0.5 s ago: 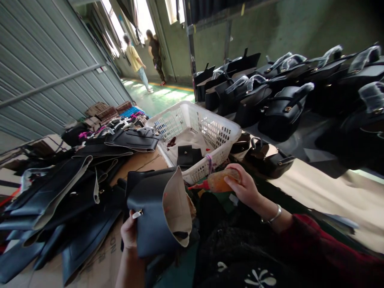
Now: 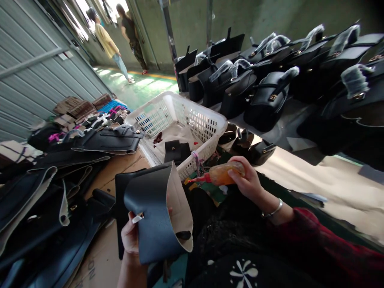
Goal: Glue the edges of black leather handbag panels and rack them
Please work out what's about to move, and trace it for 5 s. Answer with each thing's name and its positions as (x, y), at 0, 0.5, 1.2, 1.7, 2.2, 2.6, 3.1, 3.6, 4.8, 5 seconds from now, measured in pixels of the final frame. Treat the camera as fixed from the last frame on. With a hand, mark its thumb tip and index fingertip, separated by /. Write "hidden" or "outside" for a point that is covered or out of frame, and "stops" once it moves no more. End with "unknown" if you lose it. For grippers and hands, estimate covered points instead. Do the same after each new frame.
glue bottle with red nozzle: (222, 174) (207, 168) (204, 173) (202, 166) (205, 177) (209, 182) (206, 180) (212, 195) (217, 203) (222, 198)
left hand: (130, 211)/(148, 190) (129, 212)/(149, 195) (129, 212)/(150, 195) (131, 212)/(152, 196) (132, 211)/(154, 197) stops
right hand: (227, 170)/(229, 164) (211, 164)/(213, 160) (207, 167)/(208, 164) (205, 161)/(207, 158) (208, 170)/(209, 168) (212, 176)/(212, 173) (209, 173)/(210, 171) (215, 186)/(214, 183) (220, 196)/(219, 191) (224, 190)/(224, 186)

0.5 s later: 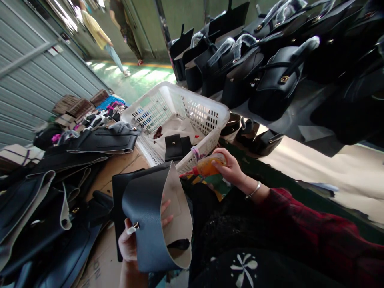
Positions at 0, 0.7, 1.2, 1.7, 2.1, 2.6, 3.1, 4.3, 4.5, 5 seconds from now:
glue bottle with red nozzle: (208, 166) (205, 171) (202, 164) (206, 175) (211, 180) (207, 178) (214, 194) (219, 202) (224, 196) (223, 209)
right hand: (211, 161)/(213, 156) (207, 165)/(209, 161) (205, 158)/(207, 155) (209, 168)/(210, 164) (213, 173)/(213, 169) (210, 170)/(211, 167) (216, 184)/(215, 180) (222, 195)/(221, 189) (226, 188)/(226, 183) (224, 199)/(223, 193)

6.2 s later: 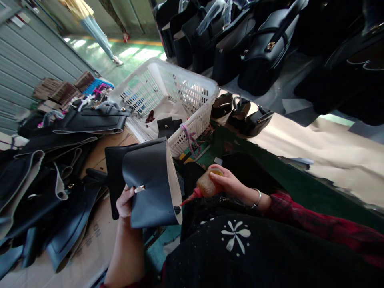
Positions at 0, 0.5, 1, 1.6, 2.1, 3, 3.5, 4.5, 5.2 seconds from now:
glue bottle with red nozzle: (208, 184) (212, 171) (212, 156) (207, 162) (211, 158) (209, 160) (211, 157) (208, 160) (212, 165)
black leather handbag shell: (138, 178) (131, 173) (135, 170) (140, 168) stops
right hand: (210, 173)/(210, 170) (218, 162)/(215, 161) (219, 148)/(218, 146) (211, 152)/(212, 151) (214, 153)/(216, 149) (212, 154)/(215, 148) (213, 152)/(216, 147) (211, 153)/(212, 150) (215, 159)/(215, 153)

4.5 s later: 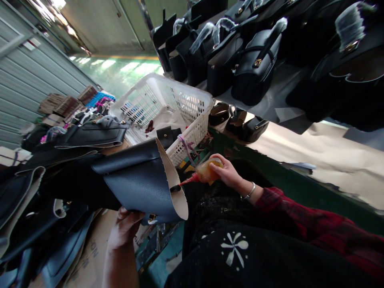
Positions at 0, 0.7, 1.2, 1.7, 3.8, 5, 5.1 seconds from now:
glue bottle with red nozzle: (206, 171) (210, 177) (208, 173) (214, 179) (209, 190) (215, 183) (220, 176)
black leather handbag shell: (139, 182) (139, 182) (137, 183) (138, 188) (167, 224) hidden hidden
left hand: (142, 215)/(139, 209) (143, 216)/(140, 209) (144, 215)/(141, 213) (148, 219)/(141, 222) outside/(141, 240) unknown
right hand: (209, 164)/(211, 161) (213, 171)/(214, 164) (210, 168)/(212, 162) (215, 173)/(217, 168) (205, 190)/(196, 189) (217, 171)/(210, 177) (223, 167)/(217, 170)

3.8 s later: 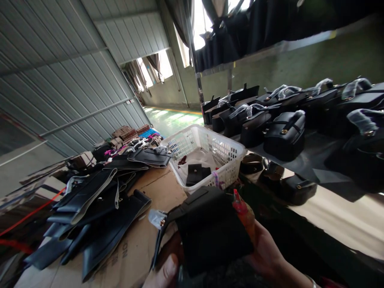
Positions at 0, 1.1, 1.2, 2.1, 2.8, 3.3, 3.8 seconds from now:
glue bottle with red nozzle: (245, 218) (251, 216) (255, 213) (239, 198) (239, 204) (242, 212) (239, 211)
black leather handbag shell: (207, 230) hidden hidden (178, 235) (175, 239) (177, 236) (178, 234)
right hand: (241, 215)/(231, 216) (253, 205)/(245, 210) (259, 204)/(252, 206) (242, 195)/(245, 191) (241, 198)/(243, 197) (245, 203)/(246, 203) (243, 202)/(244, 204)

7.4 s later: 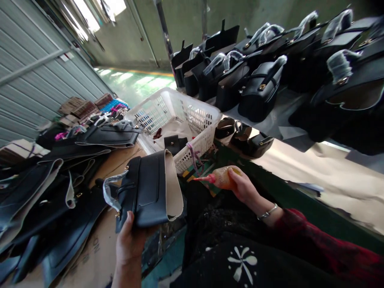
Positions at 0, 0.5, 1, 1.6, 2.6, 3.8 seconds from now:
glue bottle with red nozzle: (222, 177) (205, 169) (209, 181) (206, 170) (214, 179) (217, 188)

